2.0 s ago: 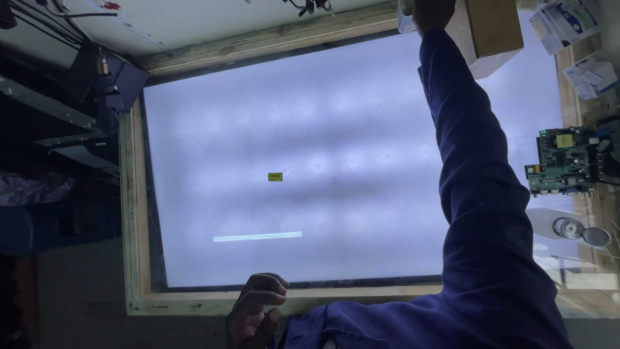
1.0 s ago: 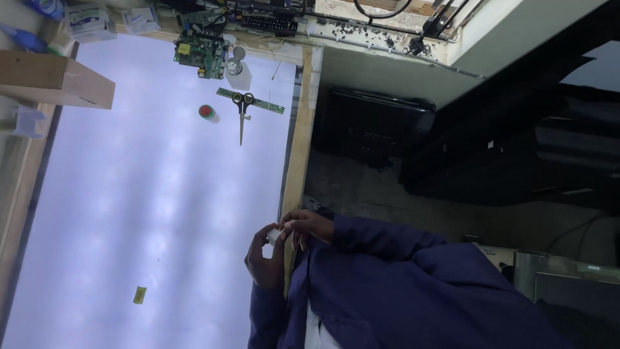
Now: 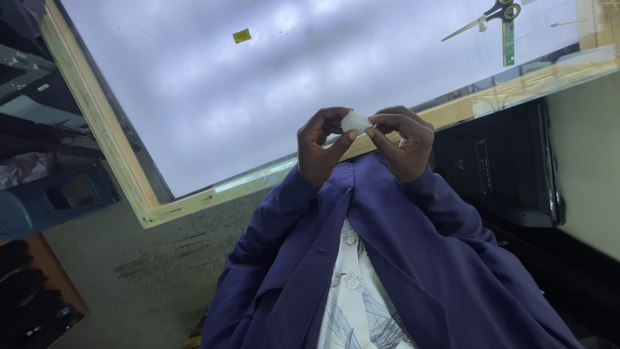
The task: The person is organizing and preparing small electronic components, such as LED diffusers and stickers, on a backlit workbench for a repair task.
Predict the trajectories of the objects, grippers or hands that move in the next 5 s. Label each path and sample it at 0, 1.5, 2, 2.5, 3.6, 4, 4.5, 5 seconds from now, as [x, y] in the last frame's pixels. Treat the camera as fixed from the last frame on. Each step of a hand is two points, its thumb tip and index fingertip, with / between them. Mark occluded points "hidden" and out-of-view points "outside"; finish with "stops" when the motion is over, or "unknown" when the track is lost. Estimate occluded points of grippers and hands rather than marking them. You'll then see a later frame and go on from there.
small yellow-green flexible chip film: [241, 36] [241, 36] [241, 36] [241, 36] [246, 39] [305, 96] [322, 125] [326, 110]
white cotton pad: [356, 123] [351, 109] outside hidden hidden hidden hidden hidden
left hand: [358, 131]/[349, 111] [353, 112]/[348, 98] [330, 107]/[318, 90] [300, 109]/[295, 99] [255, 43]/[233, 29] [288, 107]/[300, 68] [302, 127]/[325, 97] [328, 122]/[322, 107]
right hand: [365, 125]/[371, 117] [364, 105]/[352, 100] outside outside [393, 111]/[385, 107] [371, 111]/[361, 106] [324, 121]/[324, 106] [335, 107]/[337, 108]

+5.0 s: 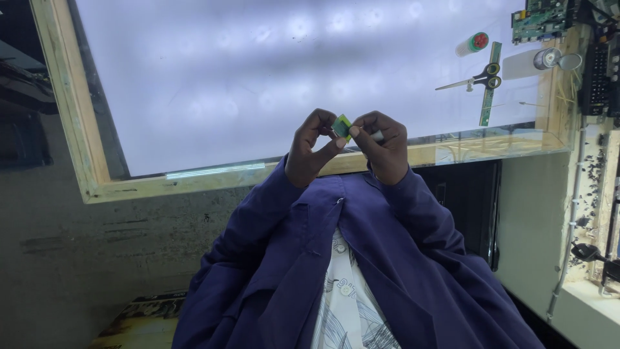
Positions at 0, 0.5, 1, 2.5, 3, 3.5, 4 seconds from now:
small yellow-green flexible chip film: [342, 127] [321, 134] [309, 134] [297, 112] [296, 101] stops
translucent dispenser bottle with metal flip lid: [530, 63] [530, 63] [530, 63] [361, 51] stops
tiny white cotton wad: [377, 137] [435, 90] hidden [380, 65] [376, 115] [328, 131] [338, 134]
left hand: [344, 140]/[340, 124] [318, 134]/[316, 134] [308, 134]/[305, 135] [294, 114]/[291, 115] [288, 102]/[282, 97] [323, 134]/[319, 127] [342, 136]/[341, 125]
right hand: [352, 127]/[352, 128] [435, 91]/[430, 82] [529, 79]/[533, 72] [357, 62]/[372, 45] [375, 115]/[373, 106] [338, 125]/[327, 127] [344, 131]/[340, 130]

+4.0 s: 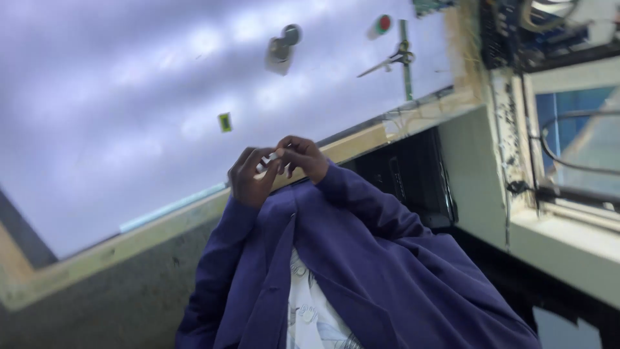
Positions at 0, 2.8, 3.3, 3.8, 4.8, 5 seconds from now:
tiny white cotton wad: [274, 156] [285, 139] [286, 155] [299, 144] [269, 161] [270, 158]
left hand: [278, 158]/[274, 149] [287, 143]/[285, 137] [288, 158]/[286, 154] [298, 148]/[298, 143] [265, 165]/[264, 157] [265, 164]/[263, 156]

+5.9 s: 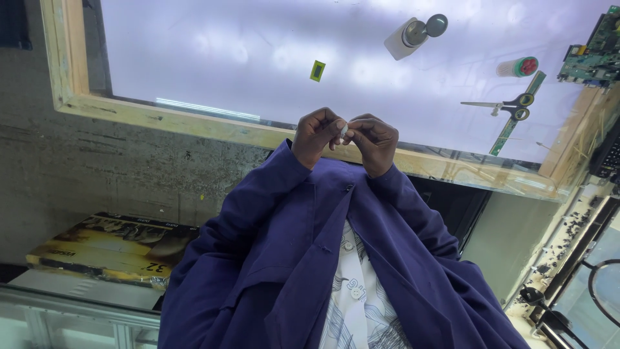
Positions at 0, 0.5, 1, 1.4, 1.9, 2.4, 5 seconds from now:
left hand: [342, 122]/[343, 128] [347, 120]/[346, 126] [325, 128]/[333, 125] [310, 134]/[316, 130] [313, 134]/[320, 131] [316, 139]/[322, 134] [226, 223]/[230, 213]
right hand: [344, 131]/[347, 124] [352, 126]/[353, 123] [424, 28]/[422, 38] [418, 29]/[419, 38] [421, 29]/[421, 41] [426, 37]/[420, 39] unknown

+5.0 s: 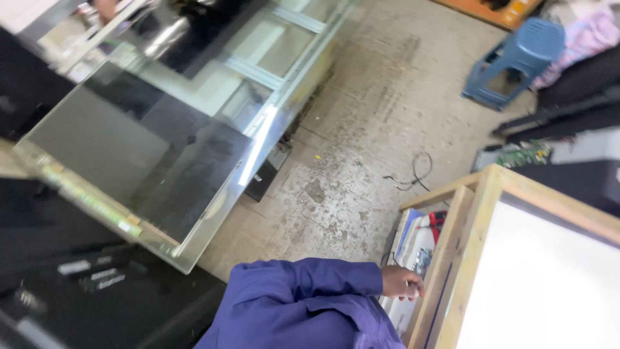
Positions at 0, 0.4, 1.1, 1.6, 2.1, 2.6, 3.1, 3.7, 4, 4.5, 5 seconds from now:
left hand: [416, 292]/[422, 297] [438, 322]/[439, 328] outside outside outside outside outside outside outside stops

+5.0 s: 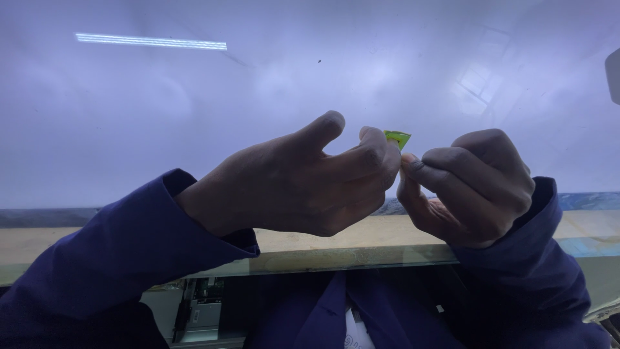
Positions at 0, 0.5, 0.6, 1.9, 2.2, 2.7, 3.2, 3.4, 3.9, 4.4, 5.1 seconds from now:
small yellow-green flexible chip film: [395, 142] [395, 141] [395, 145] [404, 157] [395, 156] [383, 163] [382, 163] [384, 163] [383, 164] [385, 168] [387, 168]
tiny white cotton wad: [403, 157] [396, 156] [403, 161] [495, 153] outside outside outside outside outside outside outside
left hand: [378, 166]/[368, 154] [384, 166]/[386, 146] [386, 171]/[385, 147] [390, 169]/[390, 173] [359, 154]/[385, 176] [337, 158]/[370, 176] [336, 160]/[370, 176] [339, 161]/[367, 177] [338, 160]/[370, 178] [342, 164]/[372, 180] [346, 163]/[372, 180]
right hand: [410, 152]/[410, 171] [404, 155]/[408, 170] [409, 152]/[415, 170] [505, 146]/[512, 164] outside outside outside outside outside outside outside

